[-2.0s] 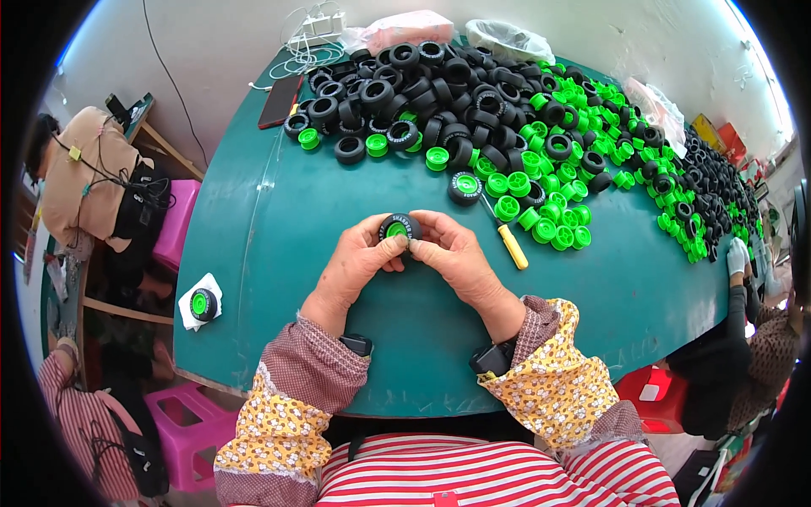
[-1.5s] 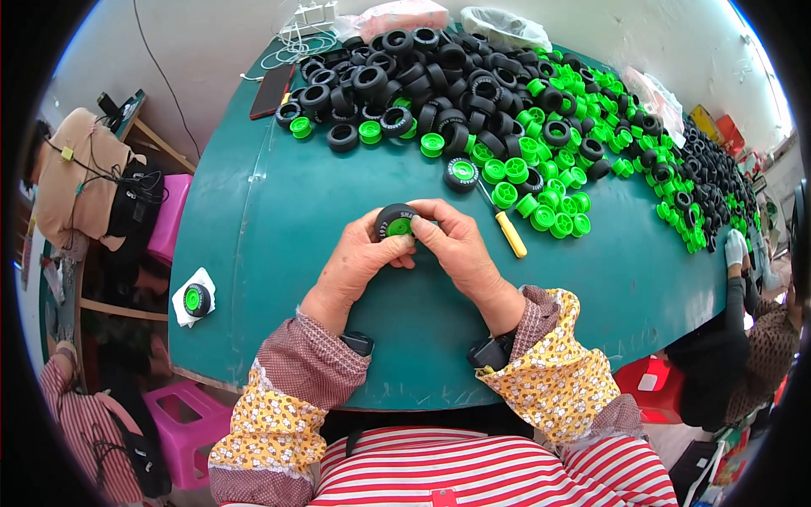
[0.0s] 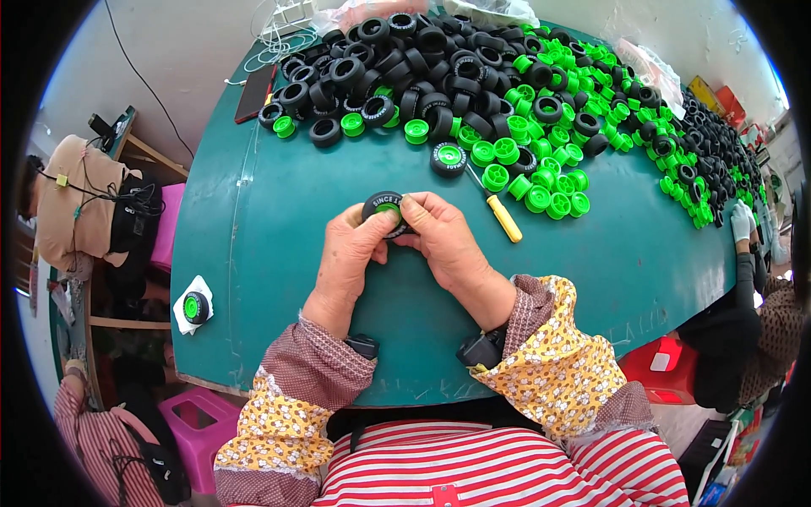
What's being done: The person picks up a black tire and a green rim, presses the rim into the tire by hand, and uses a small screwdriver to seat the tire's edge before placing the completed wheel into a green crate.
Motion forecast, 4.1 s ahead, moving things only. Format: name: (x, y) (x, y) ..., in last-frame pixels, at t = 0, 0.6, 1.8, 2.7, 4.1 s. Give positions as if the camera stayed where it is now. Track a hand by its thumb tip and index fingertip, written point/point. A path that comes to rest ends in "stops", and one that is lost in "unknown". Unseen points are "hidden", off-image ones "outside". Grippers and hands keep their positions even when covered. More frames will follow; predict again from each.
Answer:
black toy tire with green rim: (385, 214) (394, 224) (381, 211) (397, 222) (402, 224)
left hand: (396, 215)/(398, 218) (408, 232)/(414, 223) (393, 218)/(394, 209) (407, 234)/(400, 223) (410, 230)/(410, 222)

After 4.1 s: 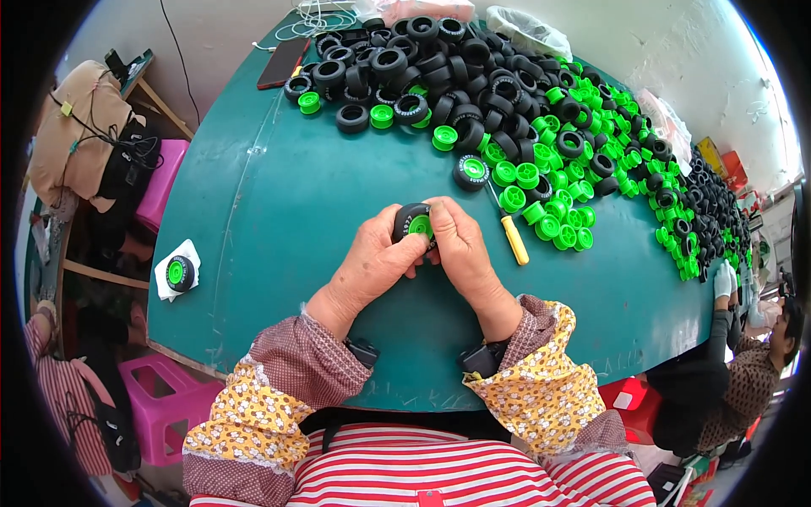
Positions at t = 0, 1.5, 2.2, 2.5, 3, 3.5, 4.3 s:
black toy tire with green rim: (417, 227) (400, 223) (396, 207) (408, 224) (413, 237) (402, 225) (404, 236)
left hand: (426, 234)/(424, 226) (396, 209)/(406, 204) (395, 209)/(403, 200) (407, 223)/(408, 202) (416, 239)/(420, 213) (393, 208)/(400, 202) (396, 210)/(405, 212)
right hand: (435, 201)/(419, 214) (420, 214)/(405, 217) (411, 215)/(404, 220) (427, 206)/(411, 223) (433, 206)/(412, 236) (423, 212)/(410, 221) (410, 232)/(402, 233)

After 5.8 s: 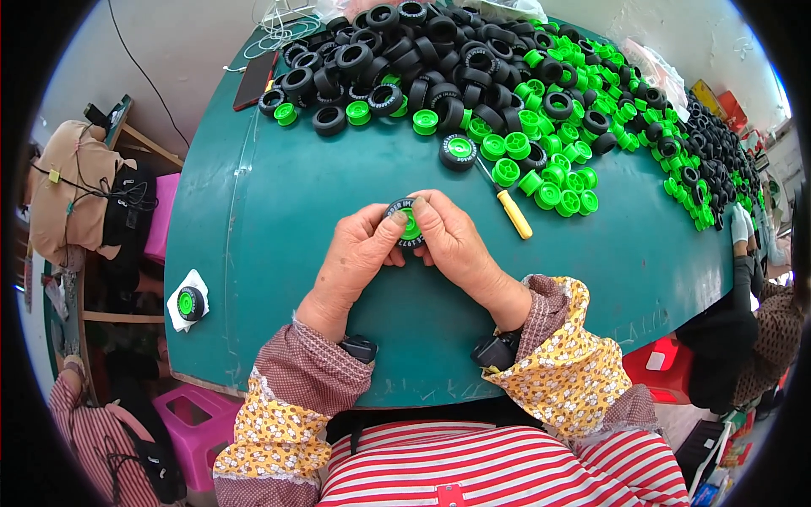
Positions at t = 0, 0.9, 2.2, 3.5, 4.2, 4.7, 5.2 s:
black toy tire with green rim: (407, 223) (404, 206) (370, 207) (369, 220) (371, 223) (379, 235) (378, 229)
small yellow-handled screwdriver: (506, 200) (506, 200) (451, 240) (428, 243) (414, 243) (411, 250) (421, 245)
left hand: (400, 212)/(409, 213) (378, 199)/(392, 200) (379, 198)/(383, 186) (390, 220)/(388, 198) (392, 229)/(390, 205) (391, 237)/(386, 218) (391, 233)/(388, 205)
right hand: (419, 200)/(406, 208) (404, 228)/(413, 199) (454, 247)/(458, 229) (412, 224)/(395, 224) (415, 249)/(405, 218) (429, 271)/(413, 229) (414, 243)/(414, 214)

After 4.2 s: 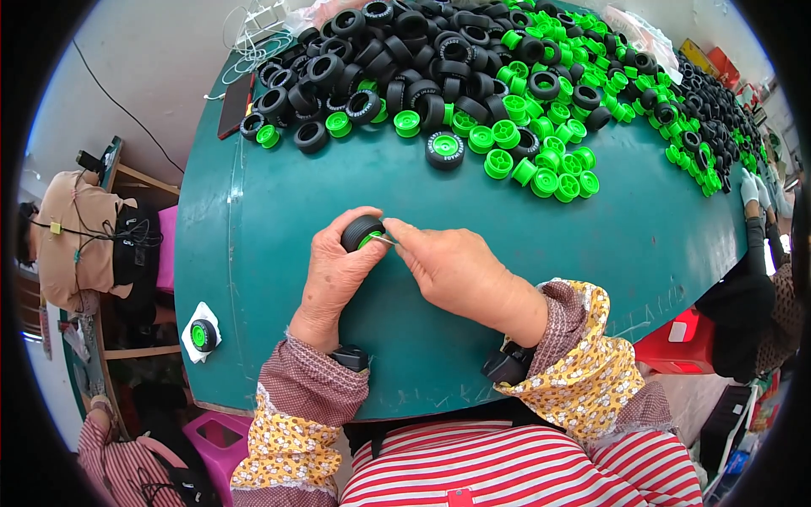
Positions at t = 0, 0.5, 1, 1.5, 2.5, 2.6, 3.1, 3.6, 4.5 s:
black toy tire with green rim: (365, 236) (375, 247) (372, 241) (373, 239) (381, 239) stops
right hand: (412, 257)/(398, 226) (429, 278)/(407, 237) (411, 251)/(407, 221) (406, 245)/(397, 209) (405, 247)/(388, 220) (407, 242)/(392, 214) (407, 243)/(393, 214) (408, 244)/(394, 216) (409, 243)/(401, 214)

